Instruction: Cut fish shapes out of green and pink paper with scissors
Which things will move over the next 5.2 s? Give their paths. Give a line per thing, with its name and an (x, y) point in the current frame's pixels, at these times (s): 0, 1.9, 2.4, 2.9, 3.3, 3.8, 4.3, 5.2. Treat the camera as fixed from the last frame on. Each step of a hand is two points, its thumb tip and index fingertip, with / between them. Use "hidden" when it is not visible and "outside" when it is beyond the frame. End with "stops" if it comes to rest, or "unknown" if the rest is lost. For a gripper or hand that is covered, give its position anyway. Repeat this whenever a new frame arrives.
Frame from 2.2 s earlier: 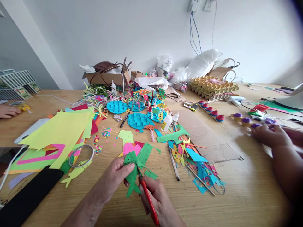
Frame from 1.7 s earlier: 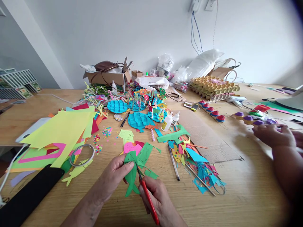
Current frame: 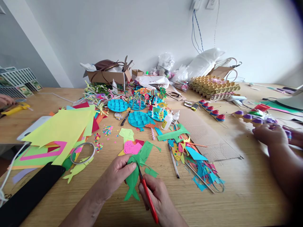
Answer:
red-handled scissors: (147, 194) (146, 193) (146, 193) (145, 192) (142, 190) (141, 190) (141, 191) (143, 196)
green paper fish: (133, 177) (130, 179) (129, 179) (129, 179) (126, 176) (126, 178) (125, 180) (124, 185)
right hand: (138, 182)/(145, 197) (137, 183)/(146, 195) (137, 182)/(145, 194) (135, 181)/(143, 194) (133, 179)/(140, 191) (132, 180)/(140, 191) (132, 181)/(139, 193) (134, 185)/(144, 198)

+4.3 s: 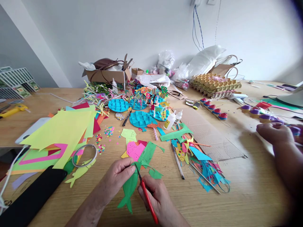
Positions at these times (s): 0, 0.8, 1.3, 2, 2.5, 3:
red-handled scissors: (147, 195) (150, 200) (151, 202) (153, 206) (155, 211) (156, 206)
green paper fish: (130, 185) (130, 191) (129, 194) (124, 199) (118, 202) (114, 196)
left hand: (138, 167)/(134, 177) (139, 171)/(134, 181) (141, 174)/(136, 184) (139, 181)/(127, 185) (137, 189)/(123, 188) (130, 182)/(120, 185)
right hand: (137, 185)/(145, 196) (139, 189)/(150, 202) (140, 190)/(150, 202) (143, 197)/(155, 207) (144, 204)/(157, 214) (145, 198)/(155, 212)

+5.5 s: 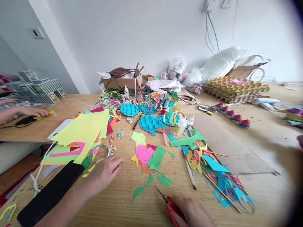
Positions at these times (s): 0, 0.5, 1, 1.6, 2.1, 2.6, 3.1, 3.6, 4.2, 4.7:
red-handled scissors: (171, 208) (188, 202) (192, 198) (198, 198) stops
small green paper scrap: (164, 180) (164, 180) (164, 180) (163, 179) (160, 180) (143, 180) (145, 177) (145, 178) hidden hidden
left hand: (118, 164)/(125, 165) (135, 191)/(144, 187) (136, 190)/(146, 187) (129, 191)/(138, 184) (130, 185)/(137, 182) (128, 183)/(134, 180) (128, 182)/(133, 180) (129, 184)/(135, 183) (129, 184)/(134, 183) (132, 189)/(137, 189)
right hand: (173, 205)/(175, 215) (188, 205)/(186, 204) (195, 204)/(191, 203) (168, 187)/(167, 182) (165, 182)/(163, 183) (155, 184)/(151, 184) (155, 184)/(154, 185) (156, 185)/(153, 185) (161, 180)/(160, 182) (155, 181)/(153, 181)

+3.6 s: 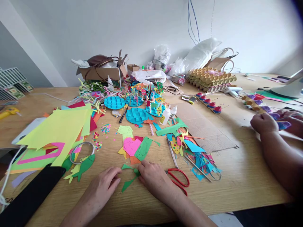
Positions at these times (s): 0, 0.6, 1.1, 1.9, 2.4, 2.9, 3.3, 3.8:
long curved green paper offcut: (128, 183) (128, 183) (128, 183) (131, 180) (128, 182) (124, 185) (163, 154) hidden
small green paper scrap: (133, 169) hidden hidden (136, 165) (132, 167) (147, 156) (159, 147) hidden
left hand: (117, 177)/(123, 175) (117, 177)/(122, 176) (121, 181)/(126, 180) (124, 182)/(129, 184) (122, 176)/(125, 182) (115, 176)/(118, 180) (116, 172)/(117, 175) (118, 168)/(119, 170)
right hand: (144, 173)/(141, 174) (148, 168)/(147, 169) (143, 169)/(141, 170) (144, 168)/(142, 169) (140, 173)/(139, 174) (139, 177)/(134, 180) (172, 157)/(169, 159) (196, 148)/(194, 149)

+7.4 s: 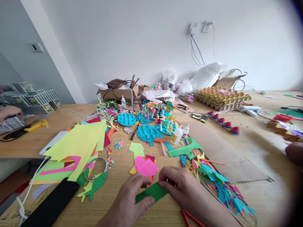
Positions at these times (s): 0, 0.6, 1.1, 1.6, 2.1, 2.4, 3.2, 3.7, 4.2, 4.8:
red-handled scissors: (190, 218) (189, 213) (189, 209) (178, 203) (161, 170) (163, 165) (160, 200) (159, 207) stops
green paper rectangle with fish outline: (152, 193) (132, 195) (127, 199) (137, 187) (134, 163) (133, 161) (127, 164) (127, 169) (128, 171) (131, 172)
left hand: (149, 195)/(151, 187) (137, 184)/(136, 189) (131, 187)/(131, 173) (138, 176)/(138, 165) (141, 168)/(141, 169) (145, 170)/(141, 177) (144, 163)/(144, 172) (144, 167)/(145, 171) (146, 168)/(148, 172) (149, 170)/(148, 171)

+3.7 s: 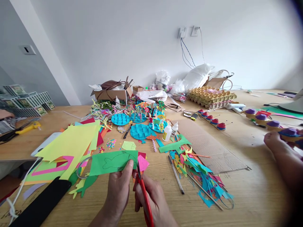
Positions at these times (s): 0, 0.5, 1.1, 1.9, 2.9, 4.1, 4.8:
red-handled scissors: (144, 195) (145, 196) (147, 197) (152, 198) (153, 200) (154, 204) (154, 204)
green paper rectangle with fish outline: (114, 162) (116, 163) (118, 164) (121, 165) (123, 164) (125, 165) (127, 167)
left hand: (131, 160)/(132, 164) (133, 161)/(135, 165) (136, 162)/(135, 164) (138, 165)/(137, 177) (140, 167)/(141, 175) (140, 171)/(141, 179) (139, 170)/(136, 180)
right hand: (134, 183)/(138, 197) (137, 183)/(139, 199) (139, 183)/(141, 200) (142, 183)/(144, 200) (145, 186)/(143, 202) (145, 191)/(147, 208) (145, 191)/(147, 209)

